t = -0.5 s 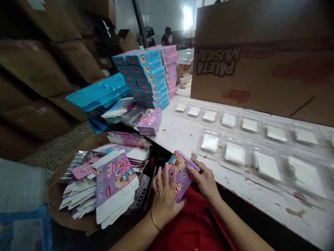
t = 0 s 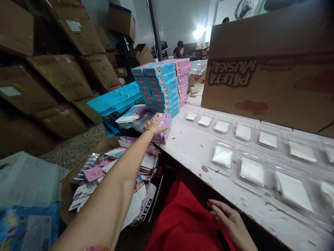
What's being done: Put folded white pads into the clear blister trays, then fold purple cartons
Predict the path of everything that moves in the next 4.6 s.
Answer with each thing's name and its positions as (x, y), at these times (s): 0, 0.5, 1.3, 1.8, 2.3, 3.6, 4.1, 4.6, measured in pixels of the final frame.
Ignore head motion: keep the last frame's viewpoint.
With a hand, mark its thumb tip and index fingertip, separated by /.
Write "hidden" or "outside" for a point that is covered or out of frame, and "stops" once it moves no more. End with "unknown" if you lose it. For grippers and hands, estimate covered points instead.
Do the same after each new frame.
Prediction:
purple carton: (137, 185) (119, 192) (195, 219) (193, 202) (194, 209) (222, 211) hidden hidden
left hand: (163, 121)/(156, 115) (114, 181)/(111, 179) (201, 216)/(202, 194) (181, 182)/(185, 178) (178, 175)/(187, 174) (199, 188)/(202, 180) unknown
right hand: (216, 205)/(211, 199) (233, 226)/(226, 217) (205, 223)/(197, 223) (198, 202)/(198, 190) (199, 177)/(197, 177) outside unknown

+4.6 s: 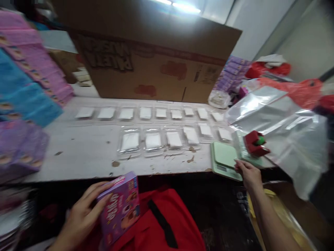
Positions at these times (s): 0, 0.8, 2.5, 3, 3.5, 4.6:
purple carton: hidden (107, 229) hidden outside (75, 241) (84, 244)
clear blister tray with white pad: (129, 142) (129, 142) (102, 211) hidden hidden hidden
right hand: (235, 159)/(233, 160) (120, 199)/(114, 188) (132, 197)/(122, 204) unknown

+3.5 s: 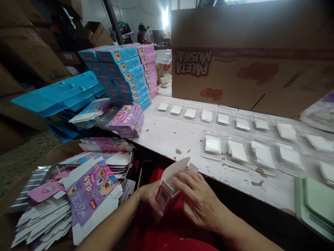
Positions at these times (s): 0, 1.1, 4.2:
purple carton: (171, 187) (167, 193) (177, 187)
right hand: (186, 199)/(174, 181) (177, 166)/(170, 166) unknown

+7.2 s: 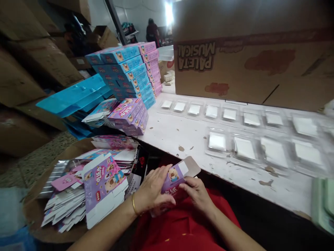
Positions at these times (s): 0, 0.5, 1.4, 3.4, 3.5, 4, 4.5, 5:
purple carton: (173, 181) (163, 180) (169, 183) (182, 180) (183, 180) (177, 182) (174, 177) (174, 195)
left hand: (172, 191)/(174, 169) (157, 169)/(161, 165) (162, 157)/(170, 155) (180, 165)/(183, 160) (180, 165)/(184, 161) (179, 167)/(182, 162) (170, 161)/(172, 153) (167, 201)/(182, 178)
right hand: (179, 186)/(175, 191) (173, 171)/(174, 163) (177, 155)/(172, 160) unknown

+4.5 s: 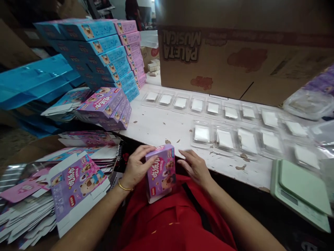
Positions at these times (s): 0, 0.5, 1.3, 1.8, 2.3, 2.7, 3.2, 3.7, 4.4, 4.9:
purple carton: (161, 173) (160, 191) (154, 160) (152, 173) (169, 179) (163, 179) (160, 182) (159, 182) (163, 180) hidden
clear blister tray with white pad: (201, 134) (201, 134) (189, 160) (186, 175) hidden hidden hidden hidden hidden hidden
left hand: (156, 157)/(158, 149) (153, 198)/(169, 173) (150, 184)/(150, 149) (144, 195)/(153, 156) (158, 204)/(175, 174) (165, 178)/(171, 172) (157, 166)/(162, 153) (158, 163)/(162, 160) (160, 171)/(166, 164) unknown
right hand: (179, 164)/(175, 160) (178, 173)/(173, 176) (219, 175)/(207, 174) (218, 183)/(213, 186) (187, 184)/(174, 166) (175, 185)/(166, 172) (166, 161)/(162, 157) (168, 165)/(162, 160) (316, 188)/(325, 181) outside

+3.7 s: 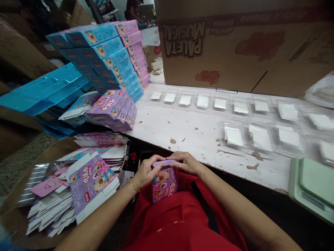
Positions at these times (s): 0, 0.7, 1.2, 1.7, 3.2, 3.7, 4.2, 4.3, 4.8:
purple carton: (164, 181) (168, 180) hidden hidden hidden (101, 98) stops
purple carton: (91, 182) (91, 182) (91, 182) (91, 182) (91, 182) (107, 186) (122, 189) (146, 190) (171, 184)
left hand: (162, 164)/(166, 160) (165, 171)/(171, 164) unknown
right hand: (173, 165)/(166, 160) outside outside outside (189, 167)/(185, 164) (195, 181)/(192, 177) (173, 186)/(168, 176) (168, 183)/(165, 172) (172, 188)/(167, 188)

